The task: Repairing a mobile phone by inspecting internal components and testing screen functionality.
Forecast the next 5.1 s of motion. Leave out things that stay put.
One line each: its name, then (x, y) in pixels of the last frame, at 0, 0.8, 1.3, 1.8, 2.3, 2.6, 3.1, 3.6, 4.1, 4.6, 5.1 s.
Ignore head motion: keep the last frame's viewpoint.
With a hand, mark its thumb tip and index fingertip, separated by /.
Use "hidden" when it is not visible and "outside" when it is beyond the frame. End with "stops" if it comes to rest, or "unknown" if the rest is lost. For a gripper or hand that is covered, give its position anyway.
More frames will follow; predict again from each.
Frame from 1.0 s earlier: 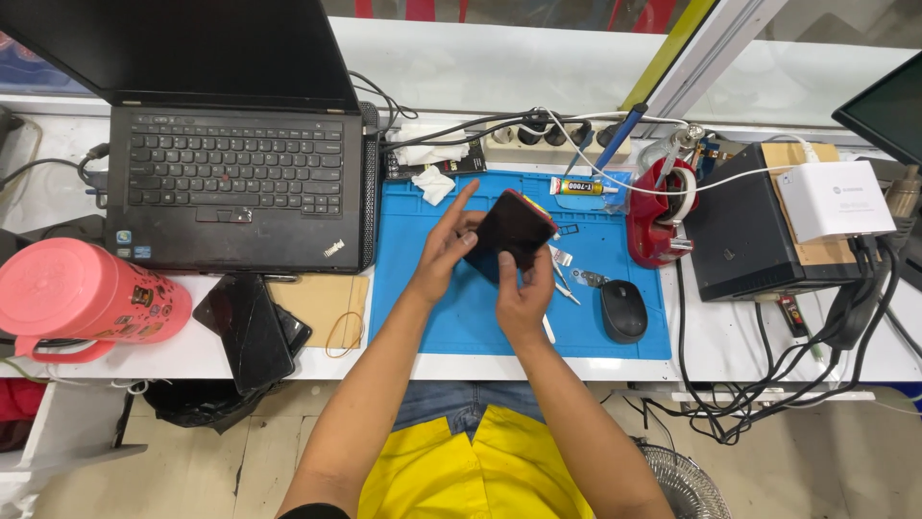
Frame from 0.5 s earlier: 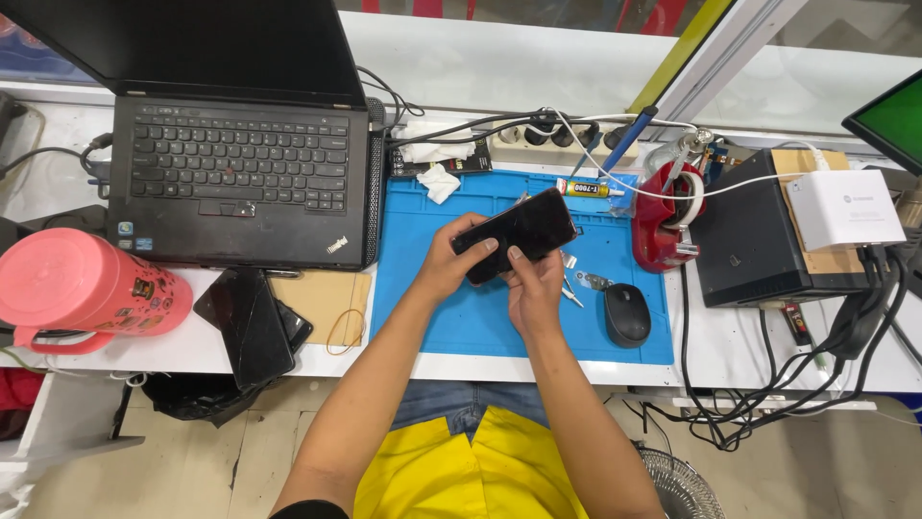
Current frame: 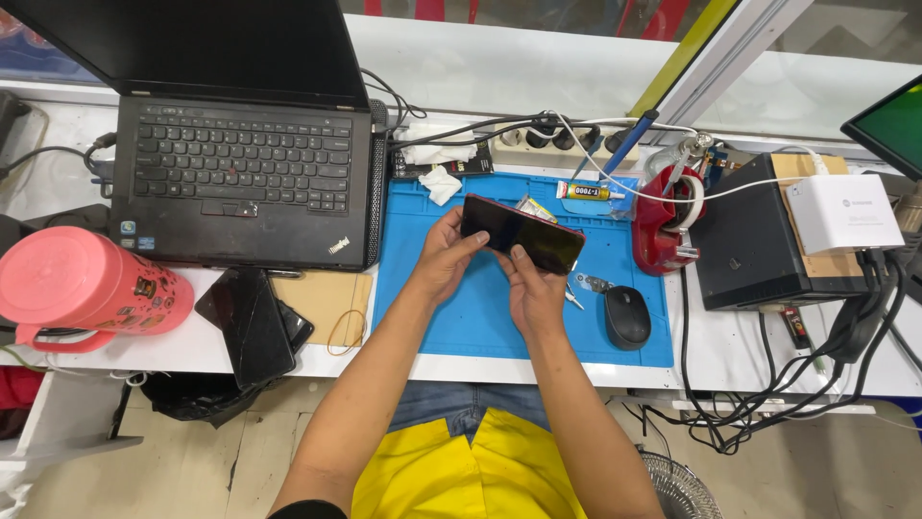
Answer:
red-edged smartphone: (521, 234) (466, 258) (461, 257) (455, 253) (453, 246) (453, 248) (466, 244) (463, 246) (465, 249) (462, 245) (458, 238)
left hand: (492, 230)/(484, 216) (458, 215)/(465, 220) (443, 207)/(452, 215) (435, 204)/(445, 214) (429, 202)/(439, 214) (435, 204)/(440, 213) (458, 209)/(458, 207) (451, 210)/(458, 213) (452, 212)/(460, 221) (448, 210)/(456, 219) (443, 202)/(449, 214)
right hand: (511, 245)/(528, 217) (475, 284)/(481, 270) (494, 272)/(485, 266) (584, 246)/(573, 242) (563, 276)/(560, 267) (545, 253)/(541, 244) (478, 272)/(480, 271) (485, 268)/(484, 267) (524, 263)/(509, 257) (563, 256)/(545, 255) (548, 247)/(545, 239)

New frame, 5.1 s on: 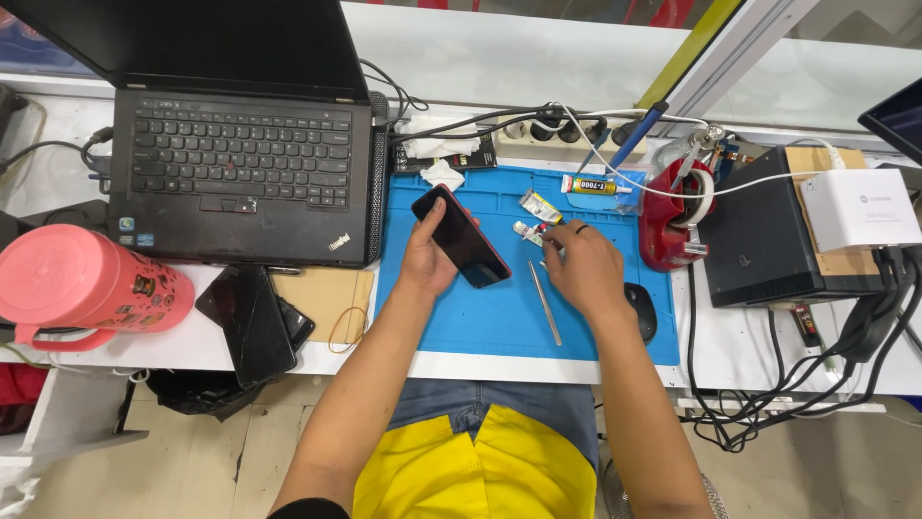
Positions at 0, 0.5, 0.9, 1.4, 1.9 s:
flat labeled metal pry tool: (536, 236) (549, 228) (548, 223) (547, 212) (524, 222)
squeezed white and yellow glue tube: (542, 208) (541, 210) (523, 205) stops
left hand: (446, 200)/(451, 211) (450, 201)/(455, 211) (453, 201)/(457, 210) (478, 218)/(469, 212) (470, 209)/(466, 207)
right hand: (553, 244)/(549, 237) (547, 244)/(550, 241) (571, 229)/(556, 231) (549, 217)/(551, 205) (555, 208)/(536, 217)

